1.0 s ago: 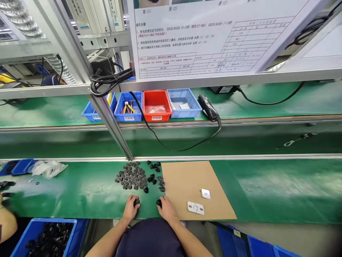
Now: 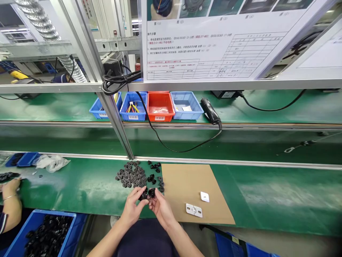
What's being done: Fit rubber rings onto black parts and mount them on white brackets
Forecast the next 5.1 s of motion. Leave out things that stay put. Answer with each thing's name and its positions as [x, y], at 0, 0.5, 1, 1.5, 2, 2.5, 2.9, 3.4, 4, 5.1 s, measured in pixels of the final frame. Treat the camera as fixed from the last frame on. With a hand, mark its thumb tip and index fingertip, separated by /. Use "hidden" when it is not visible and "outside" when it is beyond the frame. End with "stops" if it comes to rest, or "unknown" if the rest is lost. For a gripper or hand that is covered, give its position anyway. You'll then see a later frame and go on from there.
black round housing with grey ring: [144, 194] [143, 196] [143, 201] [143, 205] [143, 207] [143, 208] [145, 207] [158, 202] [166, 195] [166, 195]
black plastic cap: [151, 195] [150, 196] [150, 201] [150, 207] [151, 209] [151, 210] [153, 209] [159, 205] [166, 196] [166, 196]
left hand: [147, 199]/[147, 187] [146, 201]/[148, 190] [147, 206]/[147, 194] [149, 210]/[148, 200] [148, 213]/[149, 204] [148, 213]/[149, 203] [144, 211]/[147, 202] [140, 211]/[143, 202] [135, 197]/[136, 185] unknown

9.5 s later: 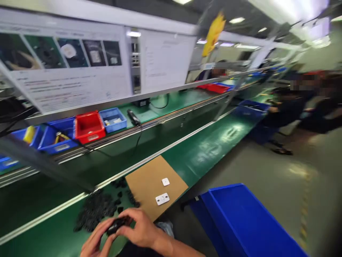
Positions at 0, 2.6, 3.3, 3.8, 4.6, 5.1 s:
black round housing with grey ring: hidden hidden [94, 245] [99, 239] [109, 227] [105, 228]
black plastic cap: [115, 207] [115, 207] [116, 214] [116, 214] [121, 208] [112, 223]
left hand: [116, 236]/[116, 226] [115, 233]/[114, 224] [101, 240]/[99, 234] unknown
right hand: [114, 236]/[115, 223] [116, 231]/[118, 221] [117, 219]/[118, 211] [113, 217]/[115, 213] [120, 211]/[120, 204] [115, 228]/[109, 220]

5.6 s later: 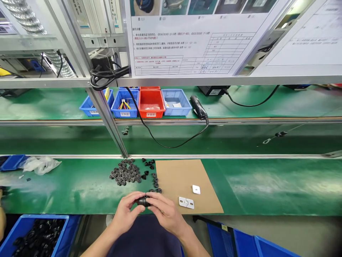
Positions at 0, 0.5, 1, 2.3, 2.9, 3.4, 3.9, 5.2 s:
black round housing with grey ring: [142, 201] [142, 204] [143, 208] [146, 199] hidden hidden hidden hidden
black plastic cap: [148, 202] [150, 205] [151, 209] [148, 201] hidden hidden hidden hidden
black round housing with grey ring: hidden hidden hidden hidden [131, 179] [134, 188] [134, 194] [135, 204]
black plastic cap: hidden hidden hidden [144, 176] [144, 176] [143, 176] [142, 183] [142, 204]
left hand: [144, 206]/[145, 195] [147, 209]/[148, 200] [147, 213]/[148, 202] [133, 202]/[136, 195] [135, 190]/[139, 179] [135, 196]/[139, 186] [136, 196]/[136, 194] [139, 208]/[140, 196]
right hand: [152, 207]/[145, 201] [150, 210]/[154, 211] [149, 214]/[147, 205] [147, 202]/[148, 201] [147, 184]/[149, 183] [141, 177]/[144, 176] [140, 182]/[141, 180] [145, 207]/[137, 203]

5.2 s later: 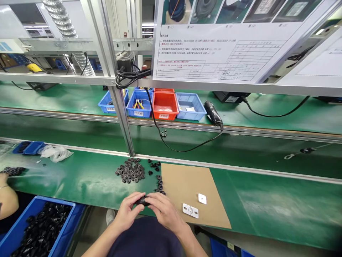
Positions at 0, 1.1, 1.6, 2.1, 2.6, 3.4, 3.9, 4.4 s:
black round housing with grey ring: [141, 201] [145, 202] [145, 197] [150, 191] [153, 191] hidden hidden hidden
black plastic cap: [148, 201] [152, 203] [151, 198] [151, 193] [153, 192] hidden hidden hidden
black round housing with grey ring: hidden hidden hidden hidden [136, 186] [142, 189] [141, 193] [140, 192]
black plastic cap: [150, 173] [150, 173] [150, 173] [150, 173] [151, 170] [148, 188] [149, 194] [149, 192]
left hand: [144, 205]/[146, 194] [146, 207]/[148, 197] [142, 198]/[144, 191] [134, 193]/[135, 184] [137, 190]/[138, 182] [146, 192]/[146, 186] [146, 194]/[148, 192] [146, 196]/[146, 185]
right hand: [151, 205]/[143, 200] [152, 208]/[148, 200] [150, 202]/[148, 196] [147, 192]/[149, 190] [147, 175]/[149, 170] [147, 187]/[147, 186] [150, 193]/[148, 188] unknown

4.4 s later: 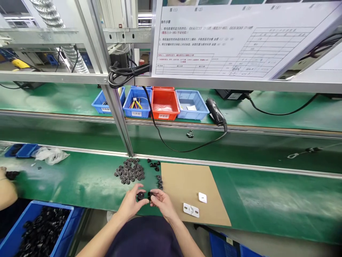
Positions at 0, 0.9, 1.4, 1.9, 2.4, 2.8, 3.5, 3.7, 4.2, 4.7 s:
black round housing with grey ring: [140, 196] [145, 194] [145, 196] [145, 195] [146, 196] [147, 194] [147, 185] [150, 183] [151, 186] [151, 186]
black plastic cap: [150, 196] [151, 194] [153, 196] [153, 196] [152, 195] [154, 195] [150, 187] stops
left hand: [147, 200]/[145, 189] [147, 199]/[148, 192] [148, 201]/[149, 193] [148, 200]/[149, 192] [147, 201]/[149, 190] [145, 197]/[148, 188] [136, 197]/[136, 191] [132, 196]/[132, 189] [133, 189]/[138, 177] [138, 186]/[140, 179]

